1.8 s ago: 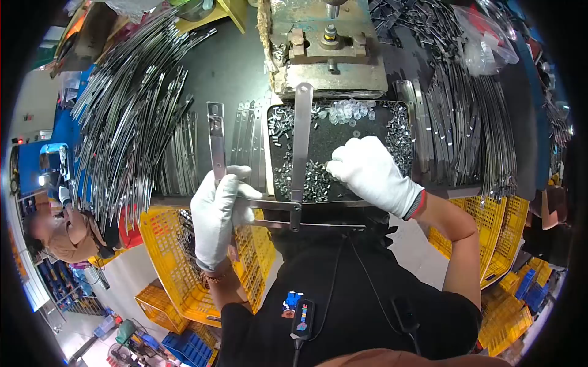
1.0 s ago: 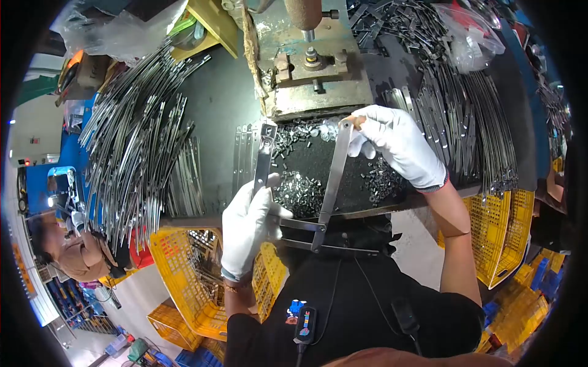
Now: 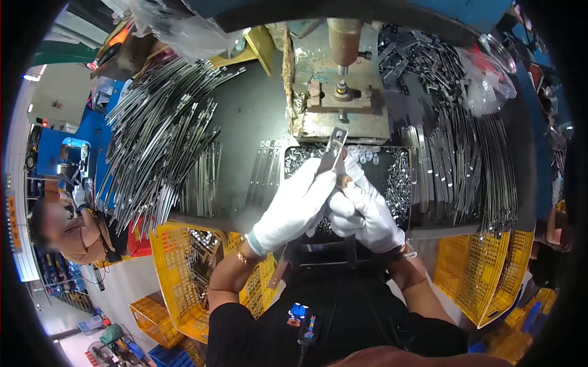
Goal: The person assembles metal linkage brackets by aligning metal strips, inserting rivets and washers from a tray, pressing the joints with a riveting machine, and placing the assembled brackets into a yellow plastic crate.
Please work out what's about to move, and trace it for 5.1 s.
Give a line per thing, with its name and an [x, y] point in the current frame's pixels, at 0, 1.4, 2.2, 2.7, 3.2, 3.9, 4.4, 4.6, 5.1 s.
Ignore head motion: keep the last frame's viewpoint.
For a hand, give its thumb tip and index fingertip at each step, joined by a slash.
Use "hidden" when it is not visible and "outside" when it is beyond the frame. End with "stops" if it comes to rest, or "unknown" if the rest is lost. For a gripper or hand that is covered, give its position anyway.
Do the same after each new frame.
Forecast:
riveted metal linkage bracket: [317, 239] [315, 186] [220, 219] [85, 189] [69, 169] hidden hidden hidden hidden
left hand: [329, 187]/[333, 176] [336, 103]/[341, 114] [198, 238]/[190, 227] [92, 201]/[104, 217] [81, 162]/[83, 177] [95, 180]/[87, 186] [180, 299]/[185, 302] [221, 259]/[221, 260] [273, 262]/[273, 265]
right hand: [347, 183]/[333, 153] [355, 113]/[344, 106] [314, 154]/[292, 143] [290, 181]/[279, 162] [288, 170]/[281, 155] [266, 194]/[260, 172] [287, 174]/[277, 170] [284, 194]/[275, 194] [266, 240]/[267, 235]

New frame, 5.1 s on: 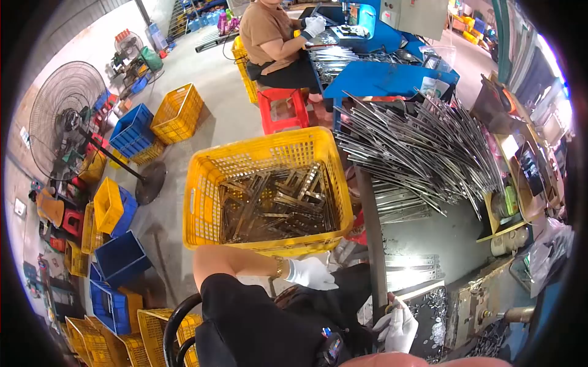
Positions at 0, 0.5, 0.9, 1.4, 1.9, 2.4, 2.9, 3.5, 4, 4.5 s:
left hand: [334, 289]/[324, 285] [338, 284]/[329, 279] [331, 276]/[324, 272] [332, 278]/[324, 275] [332, 282]/[322, 279] [337, 284]/[326, 280] [347, 298]/[341, 293] [356, 313]/[356, 308] [356, 317]/[356, 312] [411, 276]/[414, 272]
right hand: [399, 305]/[391, 297] [401, 305]/[392, 299] [397, 301]/[387, 294] [391, 301]/[380, 294] [387, 305]/[376, 299] [377, 312]/[369, 307] [381, 325]/[376, 316] [392, 333]/[384, 323] [389, 335]/[382, 326] [387, 349]/[388, 335]

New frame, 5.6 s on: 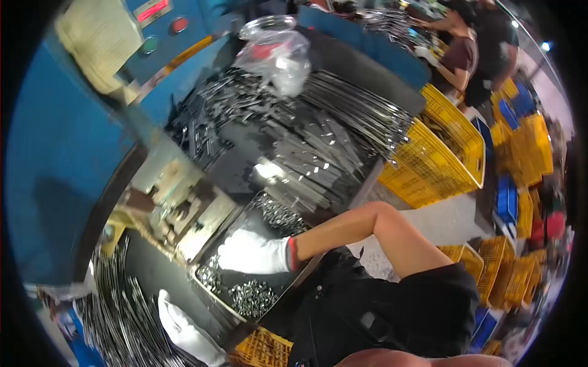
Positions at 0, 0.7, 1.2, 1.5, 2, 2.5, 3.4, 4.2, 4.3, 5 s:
long flat metal strip: hidden [230, 315] [260, 311] [259, 318] [235, 328] [242, 324] [262, 304] [258, 305] [258, 305] [252, 290]
left hand: [172, 304]/[161, 294] [221, 300]/[207, 284] [247, 293]/[240, 276] [250, 301]/[239, 288] [209, 303]/[214, 297] [217, 294]/[222, 288] [249, 272]/[250, 268] [242, 266]/[249, 261] [241, 267]/[245, 260] [235, 260]/[235, 246]
right hand: [231, 265]/[233, 262] [225, 279]/[226, 279] [250, 289]/[245, 292] [257, 294]/[251, 298] [258, 259]/[253, 256] [254, 236]/[248, 233] [257, 271]/[254, 265] [225, 142]/[227, 141] [222, 144]/[225, 145] [250, 245]/[241, 244]

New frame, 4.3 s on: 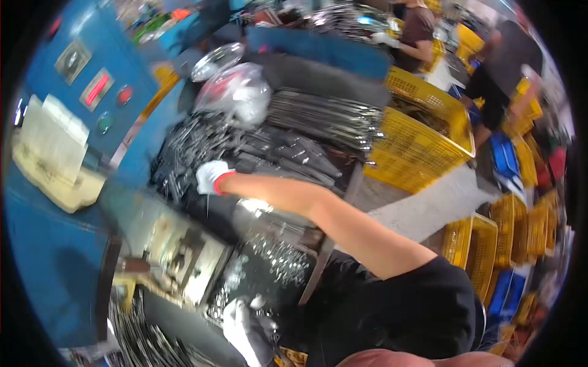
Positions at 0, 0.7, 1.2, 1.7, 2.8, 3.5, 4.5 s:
long flat metal strip: [264, 335] [255, 323] [188, 314] [191, 321] [214, 352] [229, 334] [208, 325]
black corner piece with metal arm: hidden [244, 277] [178, 252] [180, 247] [200, 268] [217, 283] [168, 239]
left hand: [239, 304]/[243, 296] [232, 299]/[231, 285] [163, 281]/[172, 277] [160, 279]/[171, 276] [210, 358]/[220, 343] [227, 338]/[243, 332] [208, 333]/[214, 324]
right hand: [203, 187]/[207, 187] [241, 284]/[234, 284] [165, 256]/[163, 256] [165, 249]/[161, 251] [202, 227]/[188, 225] [199, 254]/[195, 253] [252, 248]/[247, 244]

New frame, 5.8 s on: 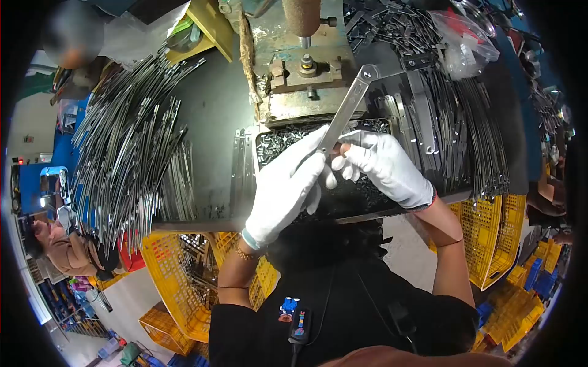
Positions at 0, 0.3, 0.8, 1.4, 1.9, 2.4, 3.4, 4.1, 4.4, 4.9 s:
long flat metal strip: [325, 149] [281, 147] [327, 152] [324, 149] [313, 152] [339, 146] stops
black corner piece with metal arm: [412, 64] [364, 33] [387, 72] [385, 62] [362, 55] [385, 63] [388, 58] [391, 68] [390, 66] [394, 70]
short flat metal strip: hidden hidden hidden hidden [455, 124] [367, 171] [357, 168] stops
left hand: [320, 158]/[324, 134] [280, 151]/[285, 141] [322, 162]/[326, 154] [317, 154]/[323, 154] [313, 157]/[317, 155] [336, 157]/[337, 164] [335, 155]/[333, 173] [332, 153]/[334, 162] [338, 155]/[333, 155] [340, 157]/[338, 160]
right hand: [343, 152]/[329, 149] [335, 174]/[327, 165] [334, 157]/[339, 148] [423, 149]/[427, 146] [453, 137]/[454, 132] [380, 189]/[365, 159] [370, 185]/[362, 153] [372, 193]/[360, 156] [371, 190]/[354, 155] [372, 190]/[357, 152]

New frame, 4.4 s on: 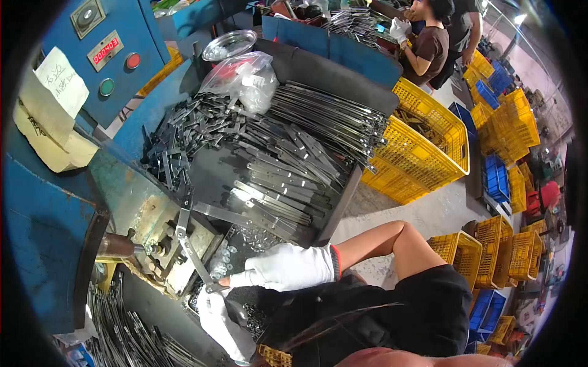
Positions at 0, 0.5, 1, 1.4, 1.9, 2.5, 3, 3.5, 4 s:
long flat metal strip: [210, 286] [213, 284] [213, 284] [211, 282] [208, 280] [164, 272] [143, 258] [143, 259] [155, 246]
black corner piece with metal arm: [187, 202] [192, 201] [192, 202] [190, 203] [184, 201] [159, 209] [161, 191] [163, 171] [167, 151]
short flat metal strip: [230, 286] [232, 284] [232, 284] [230, 283] [230, 276] [196, 263] [172, 246] [168, 248] [180, 248]
left hand: [212, 293]/[219, 288] [215, 292]/[223, 289] [212, 292]/[222, 287] [212, 290]/[224, 289] [206, 291]/[216, 281] [162, 279]/[173, 278] [142, 262]/[155, 266] [140, 267]/[155, 265] [211, 303]/[196, 290]
right hand: [263, 281]/[223, 281] [264, 280]/[223, 277] [265, 283]/[225, 279] [264, 282]/[226, 276] [258, 272]/[224, 273] [243, 264]/[214, 265] [219, 250]/[191, 244] [217, 249]/[186, 245] [237, 269]/[202, 251]

